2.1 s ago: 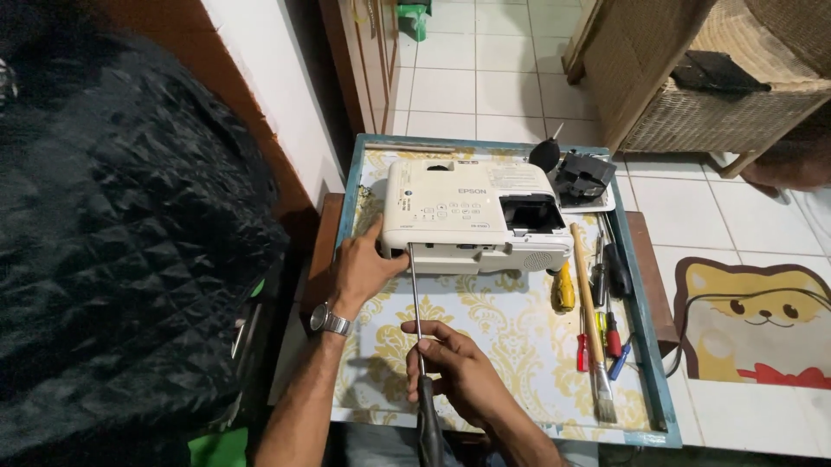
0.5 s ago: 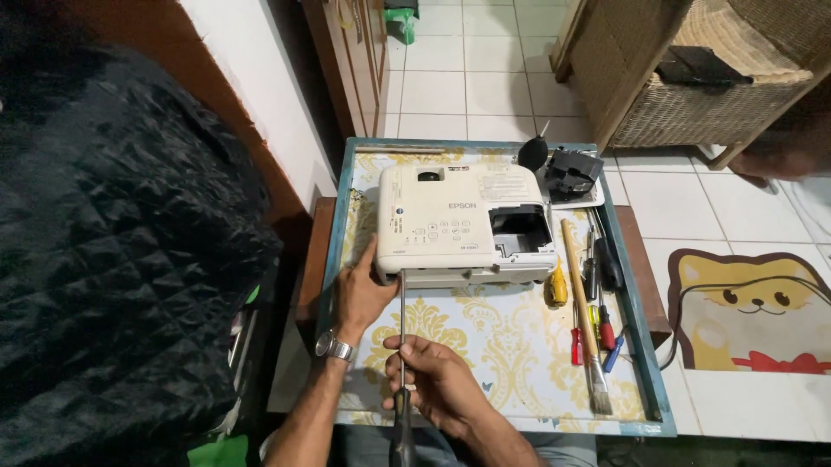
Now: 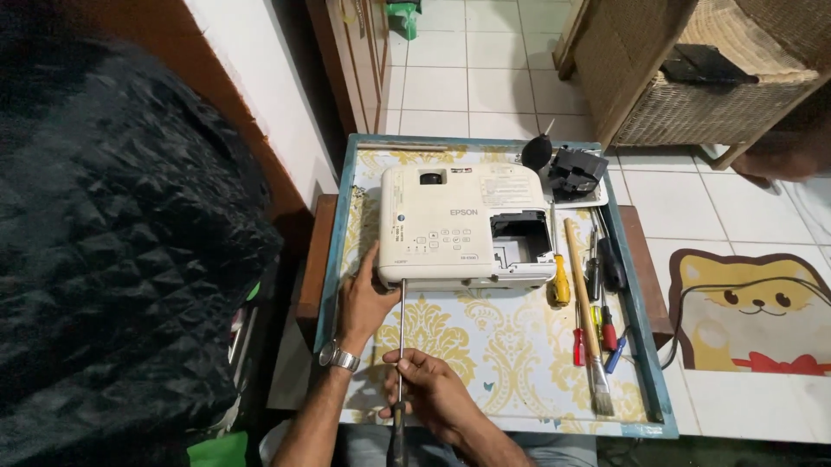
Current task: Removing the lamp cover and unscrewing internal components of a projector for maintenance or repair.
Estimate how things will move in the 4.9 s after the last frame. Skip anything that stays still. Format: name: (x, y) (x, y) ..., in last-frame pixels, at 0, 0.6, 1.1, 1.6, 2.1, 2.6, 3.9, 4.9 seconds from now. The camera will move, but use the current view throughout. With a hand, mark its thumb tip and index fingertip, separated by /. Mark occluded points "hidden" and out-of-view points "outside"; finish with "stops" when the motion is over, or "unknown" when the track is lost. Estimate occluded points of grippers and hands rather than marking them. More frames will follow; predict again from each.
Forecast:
long black-handled screwdriver: (400, 381) (406, 376) (406, 375) (400, 373) (401, 374) (404, 376) (408, 369) (410, 364)
left hand: (401, 285)/(376, 241) (411, 302)/(420, 306) (409, 301)/(422, 304) (405, 299)/(420, 305) (406, 298)/(416, 304) (406, 298)/(417, 305) (402, 296)/(420, 302) (412, 290)/(418, 299)
right hand: (397, 363)/(384, 362) (406, 375)/(386, 367) (399, 403)/(391, 396) (407, 420)/(376, 407) (395, 410)/(387, 415) (398, 407)/(391, 412) (407, 401)/(388, 390) (394, 369)/(405, 378)

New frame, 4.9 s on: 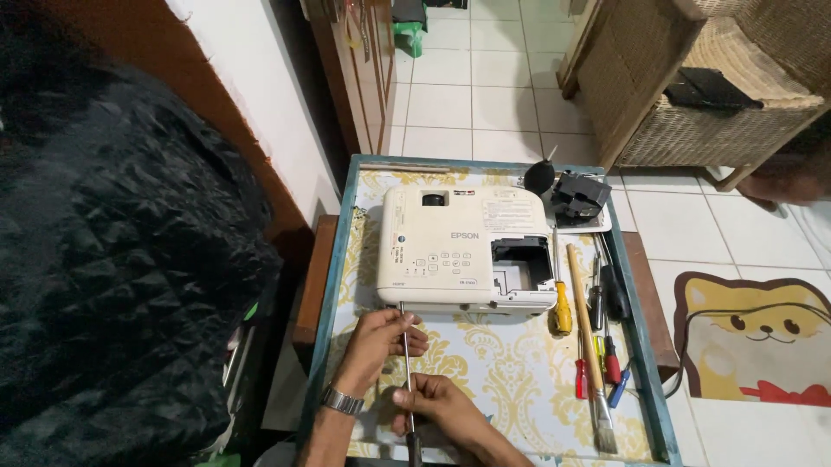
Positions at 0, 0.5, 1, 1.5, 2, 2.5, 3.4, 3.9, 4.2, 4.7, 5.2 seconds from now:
long black-handled screwdriver: (409, 392) (398, 391) (400, 392) (400, 396) (409, 398) (408, 397) (408, 400) (409, 398) (417, 406) (468, 407) (566, 367)
left hand: (412, 314)/(419, 324) (416, 314)/(412, 323) (409, 311)/(405, 318) (405, 311)/(417, 322) (413, 311)/(421, 319) (418, 318)/(414, 326) (405, 312)/(412, 315) (413, 317)/(421, 312) (409, 319)/(418, 316) (357, 269)/(356, 269) (361, 216)/(354, 216)
right hand: (393, 397)/(404, 406) (384, 392)/(402, 397) (382, 389)/(394, 403) (393, 387)/(398, 396) (411, 378)/(390, 388) (403, 383)/(402, 392) (396, 383)/(402, 403) (396, 394)/(411, 404) (406, 405)/(423, 418) (457, 417)/(476, 430) (561, 333)/(564, 353)

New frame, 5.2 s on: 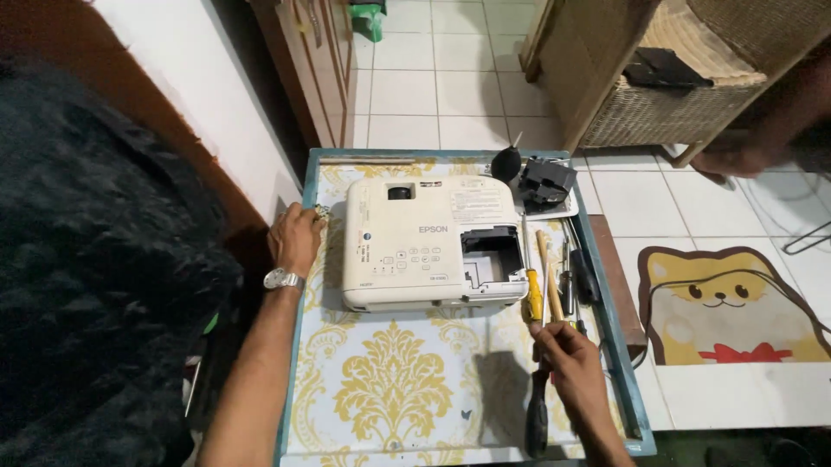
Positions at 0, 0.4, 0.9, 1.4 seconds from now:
long black-handled screwdriver: (540, 363) (553, 320) (543, 318) (525, 269)
left hand: (322, 218)/(315, 219) (312, 218)/(312, 210) (353, 298)/(337, 279) (357, 312)/(333, 289)
right hand: (533, 328)/(538, 348) (541, 289)/(554, 293) (544, 290)/(553, 291) (508, 322)/(528, 288)

